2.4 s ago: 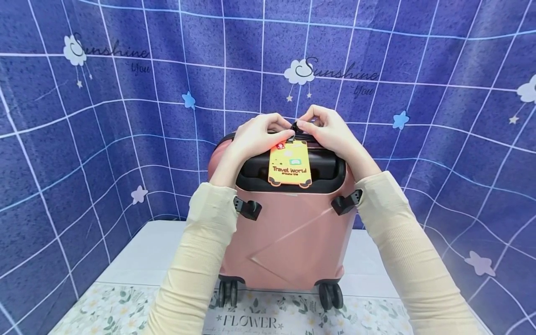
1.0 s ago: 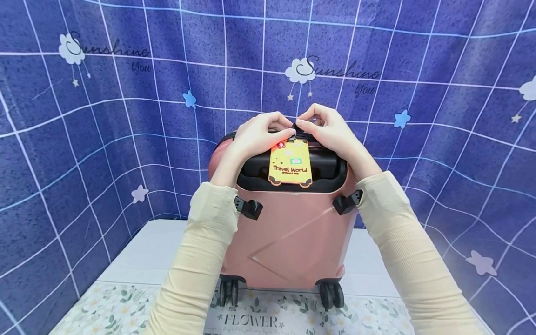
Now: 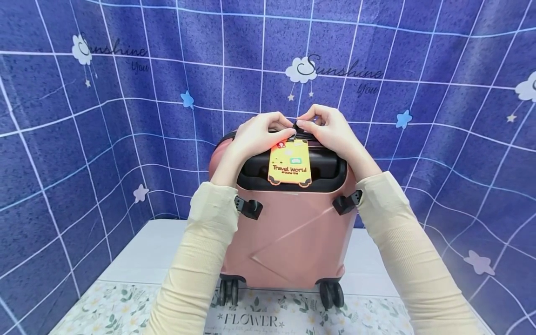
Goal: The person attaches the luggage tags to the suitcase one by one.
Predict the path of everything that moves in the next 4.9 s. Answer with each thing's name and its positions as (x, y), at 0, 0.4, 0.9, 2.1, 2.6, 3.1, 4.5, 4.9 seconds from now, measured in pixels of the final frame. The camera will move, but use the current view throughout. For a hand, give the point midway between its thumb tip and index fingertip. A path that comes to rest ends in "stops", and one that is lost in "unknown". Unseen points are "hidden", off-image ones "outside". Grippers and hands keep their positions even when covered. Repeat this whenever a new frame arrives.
left hand: (288, 130) (289, 130) (289, 131) (287, 130) (288, 129) (280, 121) (270, 175) (270, 176)

